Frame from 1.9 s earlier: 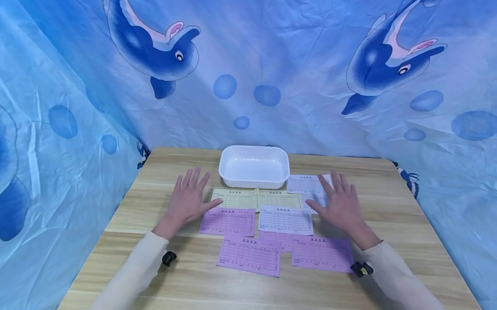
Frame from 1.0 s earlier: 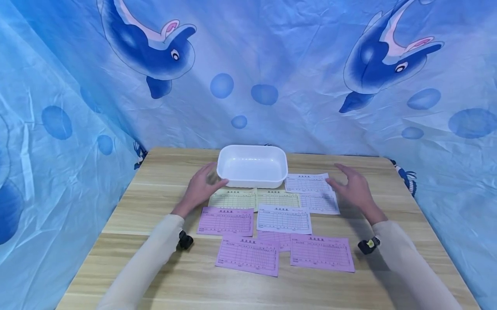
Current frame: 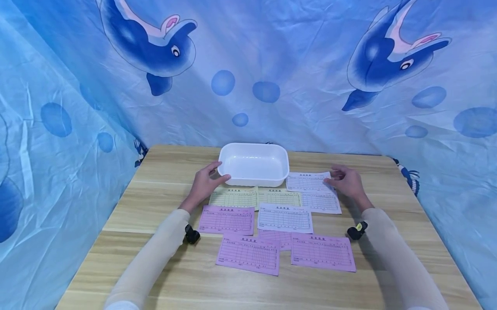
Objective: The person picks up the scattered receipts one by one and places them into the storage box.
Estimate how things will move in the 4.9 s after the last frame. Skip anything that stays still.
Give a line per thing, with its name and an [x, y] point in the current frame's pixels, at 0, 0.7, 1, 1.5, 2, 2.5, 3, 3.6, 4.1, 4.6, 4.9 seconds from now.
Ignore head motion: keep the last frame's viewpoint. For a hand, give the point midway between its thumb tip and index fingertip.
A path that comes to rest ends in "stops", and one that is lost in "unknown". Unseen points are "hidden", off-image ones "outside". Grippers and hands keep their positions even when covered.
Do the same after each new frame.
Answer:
white receipt: [309, 182] [309, 181] [311, 180] [315, 174] [319, 164] [315, 152] [302, 148] [279, 144] [261, 147] [252, 154] [248, 158]
right hand: [326, 174] [326, 179] [328, 176] [335, 170] [341, 159] [337, 148] [324, 143] [298, 139] [279, 142] [267, 148] [263, 152]

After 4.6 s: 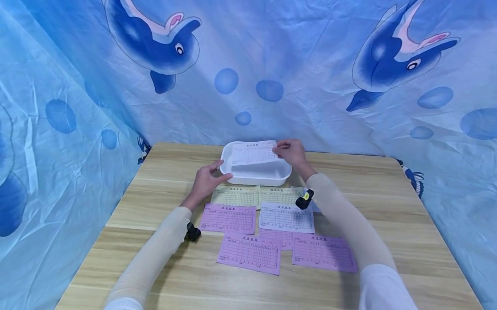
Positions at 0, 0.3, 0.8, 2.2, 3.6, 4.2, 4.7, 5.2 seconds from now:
white receipt: [255, 153] [251, 158] [247, 164] [253, 171] stops
white receipt: [287, 219] [287, 219] [287, 219] [287, 219] [287, 219] [288, 216] [289, 216] [294, 211]
right hand: [270, 148] [266, 151] [262, 155] [299, 155] [309, 208] [306, 210] [308, 211] [313, 207]

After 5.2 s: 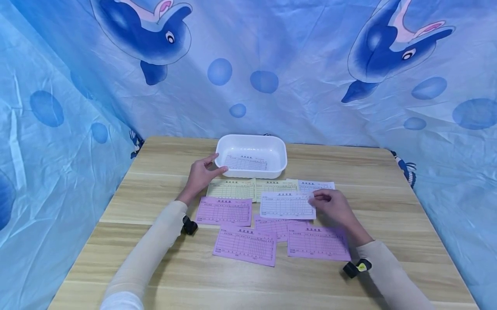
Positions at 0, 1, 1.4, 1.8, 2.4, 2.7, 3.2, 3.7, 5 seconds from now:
white receipt: [288, 205] [295, 191] [292, 174] [286, 159] [270, 148] [259, 145] [249, 149] [243, 154] [247, 161]
right hand: [307, 201] [317, 186] [314, 170] [308, 157] [291, 144] [278, 140] [266, 143] [258, 147] [266, 140]

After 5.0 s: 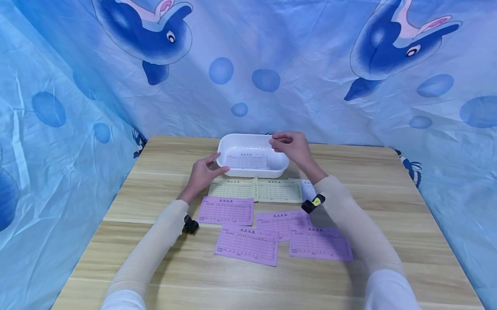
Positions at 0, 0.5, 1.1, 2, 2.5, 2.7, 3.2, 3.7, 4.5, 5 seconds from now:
pink receipt: [320, 243] [320, 243] [320, 243] [320, 243] [320, 243] [322, 242] [322, 242] [324, 239] [318, 213] [309, 188]
right hand: [267, 139] [296, 149] [321, 186] [339, 223] [340, 231] [340, 231] [340, 234] [340, 231] [339, 205] [332, 179]

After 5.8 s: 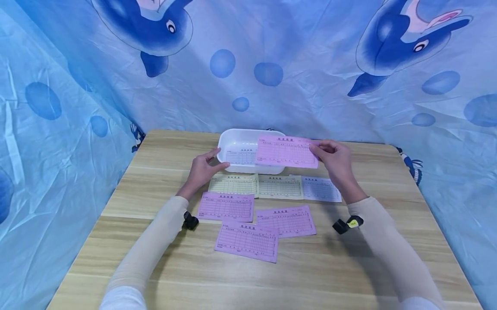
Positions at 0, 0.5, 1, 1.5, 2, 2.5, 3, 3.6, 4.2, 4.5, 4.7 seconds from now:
pink receipt: [287, 152] [273, 137] [256, 141] [251, 146] [249, 153] stops
right hand: [309, 145] [291, 130] [272, 134] [265, 138] [262, 140] [270, 135] [279, 155] [279, 208] [275, 229] [273, 233] [271, 234]

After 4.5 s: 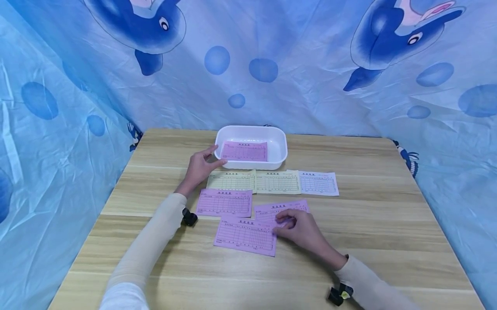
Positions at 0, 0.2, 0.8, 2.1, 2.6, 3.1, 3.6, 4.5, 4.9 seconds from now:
pink receipt: [245, 236] [245, 236] [245, 236] [256, 233] [257, 232] [257, 232] [262, 224] [261, 187] [258, 167]
right hand: [270, 228] [269, 230] [269, 231] [273, 219] [272, 218] [275, 223] [280, 214] [283, 179] [281, 161]

